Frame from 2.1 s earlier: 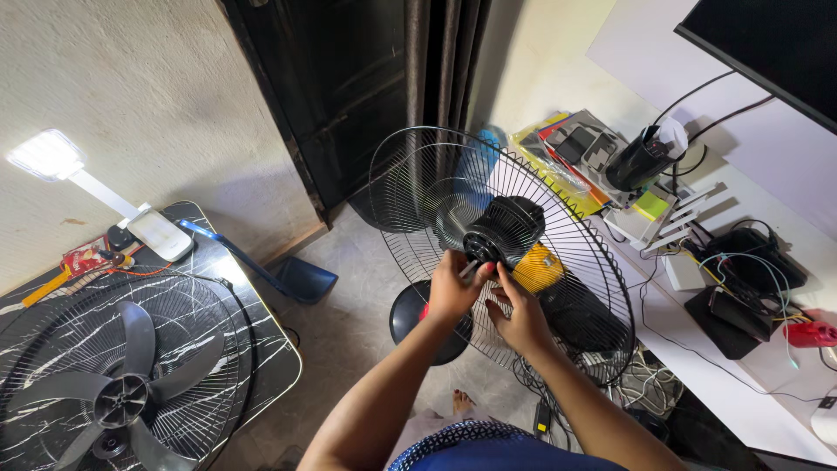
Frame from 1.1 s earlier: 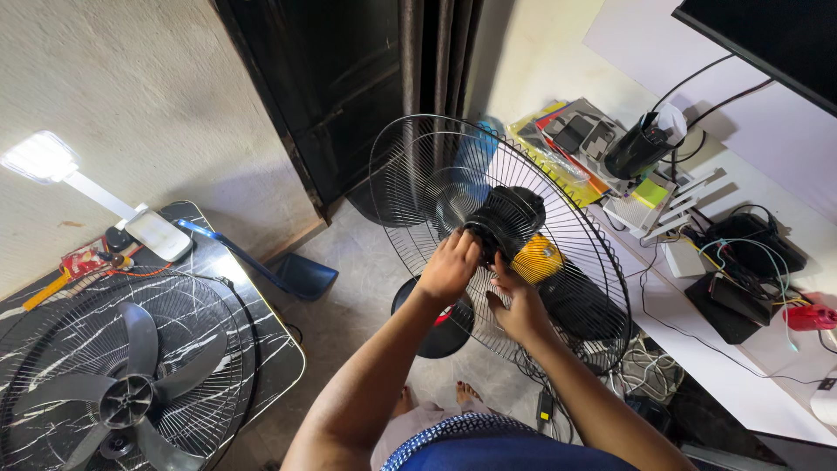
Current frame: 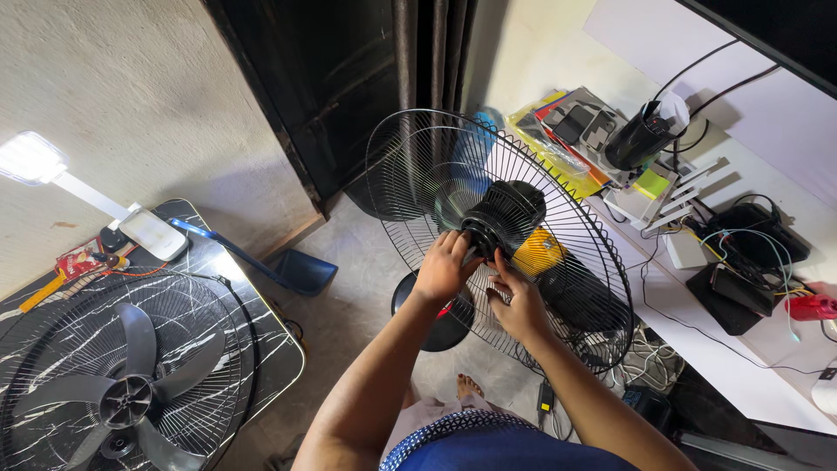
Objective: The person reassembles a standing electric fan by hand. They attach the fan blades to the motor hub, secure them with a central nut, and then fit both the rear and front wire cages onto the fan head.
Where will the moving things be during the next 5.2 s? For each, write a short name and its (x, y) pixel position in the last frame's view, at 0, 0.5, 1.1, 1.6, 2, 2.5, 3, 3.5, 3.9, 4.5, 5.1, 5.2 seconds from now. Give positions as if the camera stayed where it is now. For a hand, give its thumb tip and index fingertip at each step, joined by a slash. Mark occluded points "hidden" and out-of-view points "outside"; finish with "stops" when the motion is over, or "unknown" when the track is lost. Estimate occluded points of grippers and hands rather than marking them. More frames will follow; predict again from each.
black five-blade fan propeller: (126, 400) (126, 400) (126, 400) (126, 400) (126, 400) (126, 400) (126, 400) (126, 400) (134, 401) (96, 395) (376, 320) (409, 316)
black cage locking ring: (479, 239) (477, 239) (479, 238) (480, 236) (493, 226) stops
standing fan with rear wire cage: (504, 221) (501, 220) (504, 218) (507, 216) (510, 218) (511, 204) stops
left hand: (480, 260)/(467, 233) (489, 259)/(460, 243) (485, 258)/(464, 232) (481, 260)/(474, 235) (487, 272)/(467, 257) (450, 314)/(445, 320) (340, 393)/(345, 399) outside (162, 453)/(164, 459) (161, 440)/(161, 443) (341, 341)/(343, 335) (382, 338)/(382, 321)
right hand: (489, 291)/(498, 247) (486, 291)/(498, 247) (495, 293)/(500, 247) (494, 293)/(501, 246) (491, 296)/(508, 249) (478, 320)/(483, 321) (387, 360)/(382, 358) (276, 391)/(278, 386) (200, 386)/(179, 364) (174, 394)/(155, 366) (428, 344)/(422, 342) (460, 342)/(454, 341)

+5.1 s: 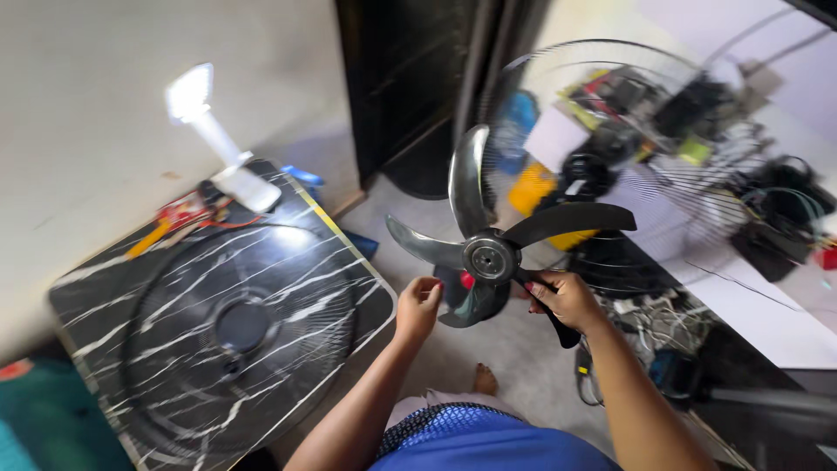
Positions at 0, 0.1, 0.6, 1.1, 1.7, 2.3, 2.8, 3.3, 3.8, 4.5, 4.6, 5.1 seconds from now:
black five-blade fan propeller: (489, 258) (520, 253) (581, 205) (594, 195) (606, 199) (572, 210) (575, 208) (580, 193) (571, 195) (593, 185) (593, 185) (571, 199)
standing fan with rear wire cage: (599, 160) (599, 160) (599, 160) (599, 160) (599, 160) (599, 160) (568, 167) (575, 170) (573, 165) (600, 168) stops
left hand: (440, 286)/(437, 283) (482, 282)/(477, 268) (574, 247)/(548, 218) (588, 220)/(545, 198) (574, 228)/(537, 203) (571, 231)/(535, 206) (578, 226)/(530, 199) (583, 227)/(540, 185) (588, 218)/(534, 189) (577, 234)/(526, 201) (569, 237)/(527, 208) (588, 241)/(564, 197)
right hand: (530, 284)/(522, 285) (560, 281)/(552, 283) (617, 233)/(607, 233) (618, 239)/(614, 220) (677, 251)/(676, 211) (715, 130)/(704, 114) (615, 161)/(614, 138) (613, 168)/(609, 142) (617, 164)/(609, 141) (740, 199)/(739, 190) (742, 200)/(745, 192) (602, 228)/(603, 196)

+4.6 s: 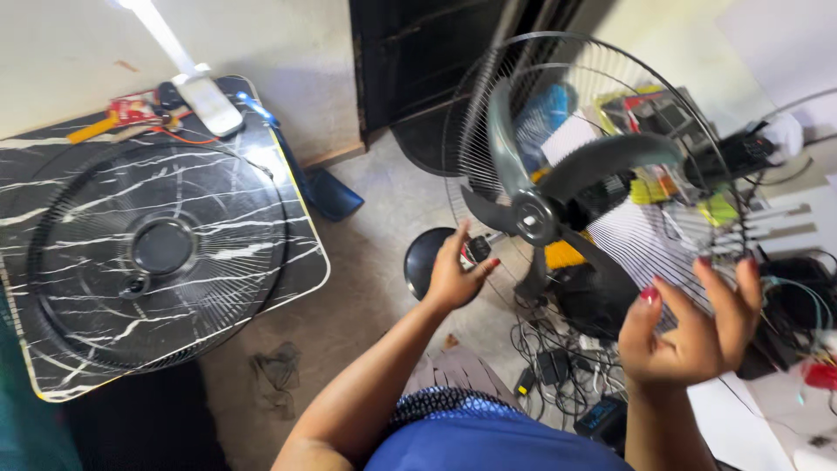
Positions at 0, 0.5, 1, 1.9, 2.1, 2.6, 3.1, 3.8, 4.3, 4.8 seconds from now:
black five-blade fan propeller: (534, 217) (514, 224) (537, 214) (537, 214) (537, 214) (537, 214) (537, 214) (525, 214) (528, 223) (529, 221)
small black blade cap nut: (136, 285) (136, 285) (136, 285) (184, 266) (244, 254) (337, 262) (435, 262) (514, 220) (520, 222) (522, 220)
left hand: (497, 264)/(466, 220) (515, 276)/(502, 220) (350, 268)/(343, 257) (204, 275)/(176, 257) (256, 268)/(240, 239) (334, 280)/(331, 247) (435, 276)/(431, 253) (516, 237)/(504, 213) (520, 235)/(513, 210) (520, 236)/(512, 211)
right hand: (651, 293)/(658, 284) (527, 267)/(539, 232) (397, 262)/(390, 236) (244, 275)/(244, 269) (272, 251)/(268, 249) (349, 265)/(336, 264) (507, 279)/(514, 270) (585, 244)/(592, 220) (590, 252)/(583, 235) (589, 253)/(585, 234)

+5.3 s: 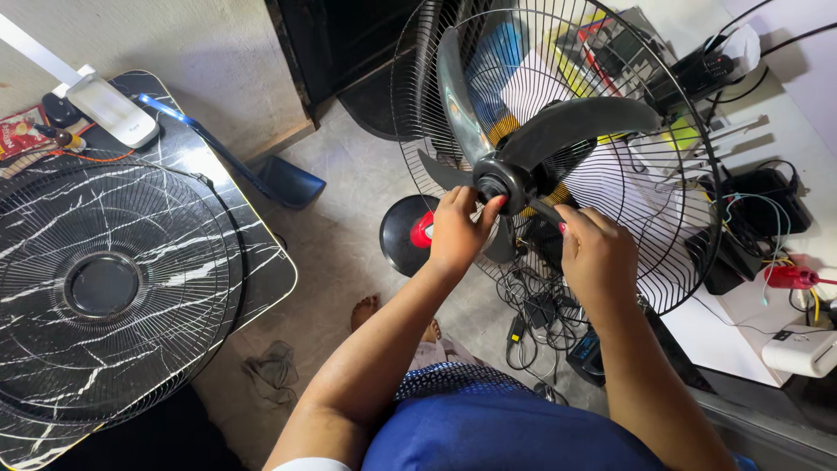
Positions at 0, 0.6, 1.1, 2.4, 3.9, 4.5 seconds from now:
left hand: (501, 200)/(479, 199) (498, 207)/(489, 186) (491, 212)/(490, 194) (503, 199)/(476, 187) (490, 205)/(470, 184) (486, 198)/(484, 198)

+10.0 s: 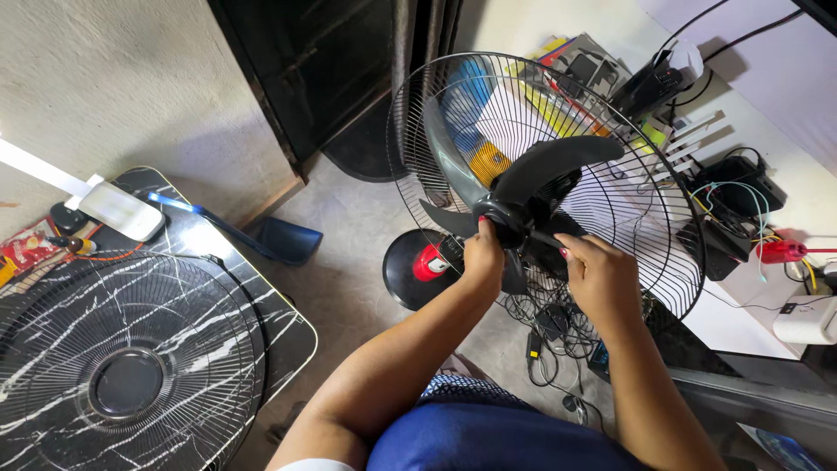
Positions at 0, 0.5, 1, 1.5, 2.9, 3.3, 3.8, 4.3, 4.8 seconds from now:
left hand: (482, 218)/(502, 242) (505, 232)/(480, 231) (490, 214)/(487, 233) (483, 213)/(492, 234) (488, 214)/(484, 231) (491, 218)/(479, 230) (494, 220)/(477, 225) (493, 215)/(482, 229) (490, 213)/(483, 232)

